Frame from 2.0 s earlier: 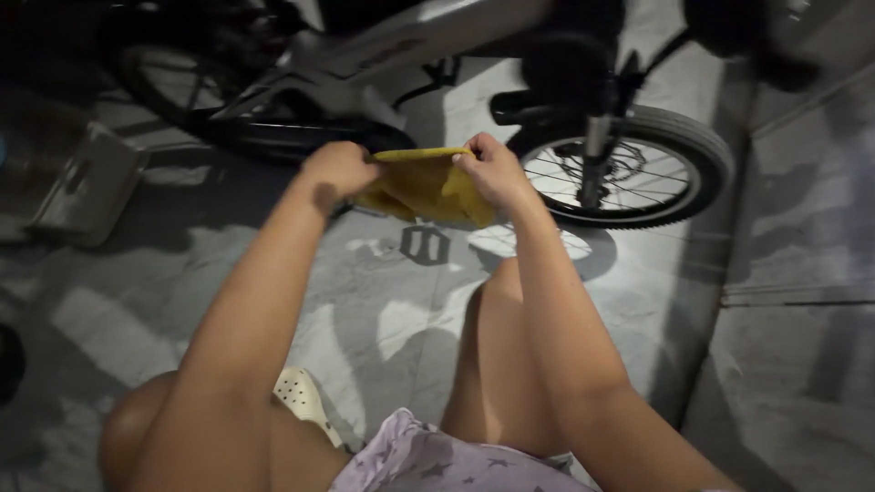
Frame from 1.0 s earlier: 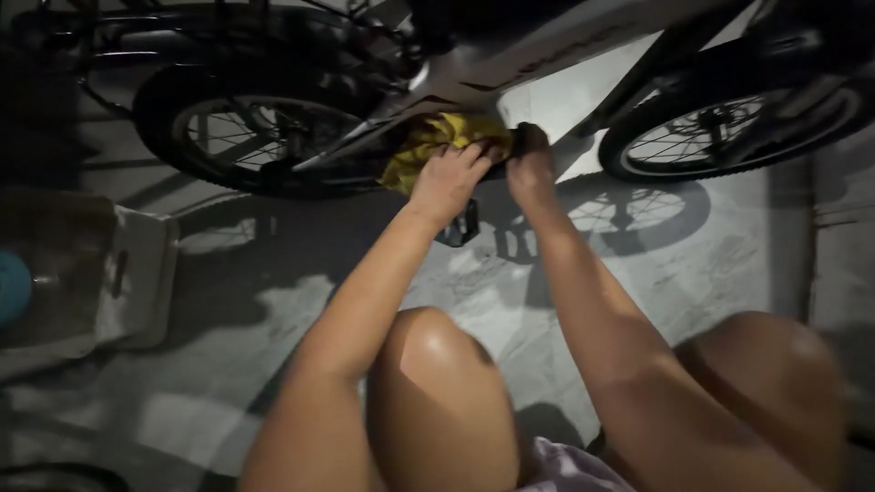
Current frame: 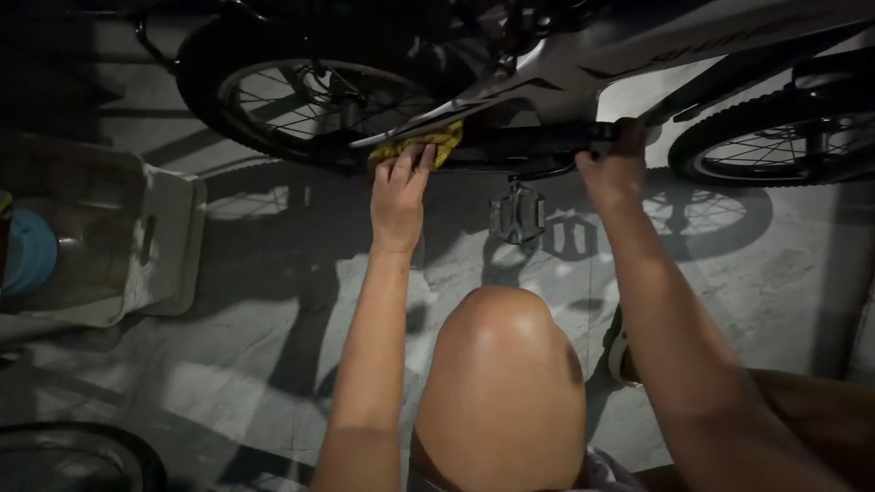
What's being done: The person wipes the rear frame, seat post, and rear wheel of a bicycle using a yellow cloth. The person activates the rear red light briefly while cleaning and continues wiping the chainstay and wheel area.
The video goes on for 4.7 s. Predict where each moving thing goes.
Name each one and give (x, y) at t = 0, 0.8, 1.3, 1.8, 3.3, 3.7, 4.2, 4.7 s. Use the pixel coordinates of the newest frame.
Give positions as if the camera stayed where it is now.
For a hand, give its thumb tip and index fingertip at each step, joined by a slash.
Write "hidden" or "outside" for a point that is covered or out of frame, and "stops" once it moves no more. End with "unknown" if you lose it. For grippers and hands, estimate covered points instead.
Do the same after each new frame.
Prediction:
yellow cloth: (417, 145) (402, 184) (444, 182) (383, 186) (370, 204) (320, 186) (315, 142) (437, 242)
left hand: (422, 175)/(431, 146) (407, 196)/(398, 185) (473, 203)/(486, 174) (388, 190)/(379, 182) (339, 199)/(340, 192) (322, 184)/(312, 174) (342, 150)/(334, 135) (429, 216)/(420, 208)
right hand: (582, 150)/(614, 124) (580, 156)/(611, 130) (578, 155)/(609, 129) (577, 153)/(609, 127) (576, 153)/(609, 123) (578, 151)/(616, 119) (580, 149)/(615, 121) (591, 202)/(605, 187)

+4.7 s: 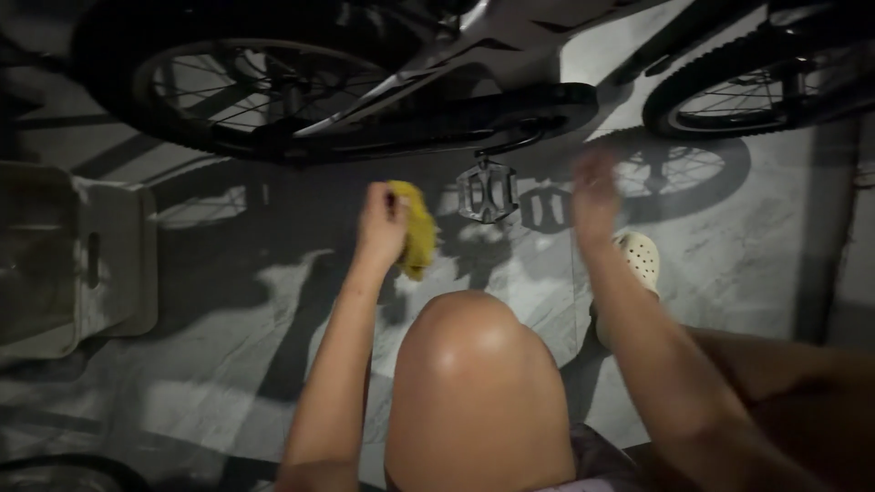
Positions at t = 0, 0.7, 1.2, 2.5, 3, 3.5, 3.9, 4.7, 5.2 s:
yellow cloth: (414, 228) (545, 154) (539, 156) (540, 158) (571, 124) (566, 148) (498, 193) (410, 176) (308, 187)
left hand: (403, 202)/(393, 194) (496, 175)/(478, 153) (495, 174)/(475, 152) (495, 177)/(478, 156) (495, 176)/(478, 157) (495, 179)/(478, 159) (449, 207)/(450, 193) (389, 163)/(399, 159) (288, 179)/(292, 175)
right hand: (571, 172)/(584, 155) (553, 141)/(556, 139) (532, 148)/(536, 135) (550, 153)/(554, 134) (557, 133)/(562, 116) (606, 111)/(604, 97) (538, 165)/(517, 160) (445, 123)/(428, 102) (432, 132)/(424, 104)

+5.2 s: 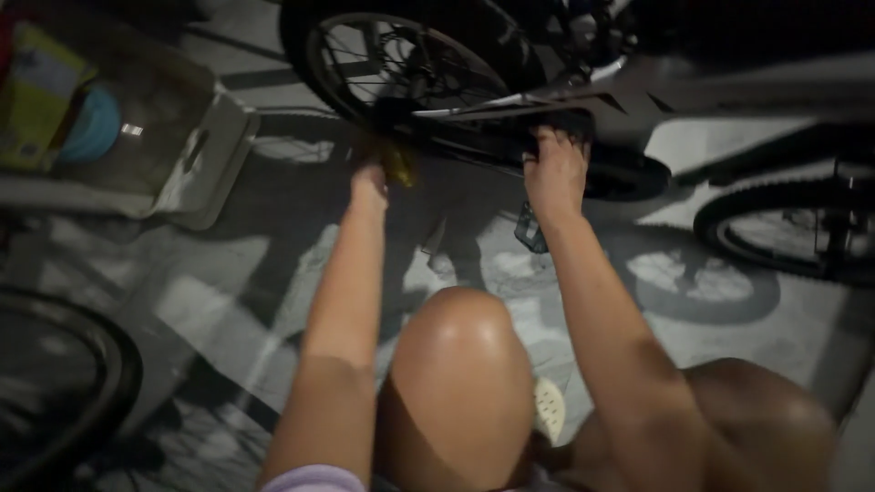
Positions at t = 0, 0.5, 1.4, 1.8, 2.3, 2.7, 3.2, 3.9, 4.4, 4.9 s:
yellow cloth: (392, 161) (385, 151) (370, 112) (389, 159) (414, 145) (413, 146) (406, 166) (394, 195) (382, 132) (413, 163)
left hand: (380, 148)/(383, 146) (382, 146)/(374, 140) (380, 113)/(354, 81) (389, 135)/(389, 137) (414, 134)/(417, 124) (414, 134)/(417, 125) (409, 156)/(396, 158) (397, 177)/(390, 169) (384, 127)/(379, 126) (401, 152)/(393, 154)
right hand: (530, 156)/(534, 131) (495, 148)/(509, 124) (473, 156)/(472, 137) (453, 135)/(452, 118) (590, 33)/outside (575, 21)/outside (581, 35)/outside (573, 31)/outside (475, 154)/(490, 132) (486, 138)/(506, 119)

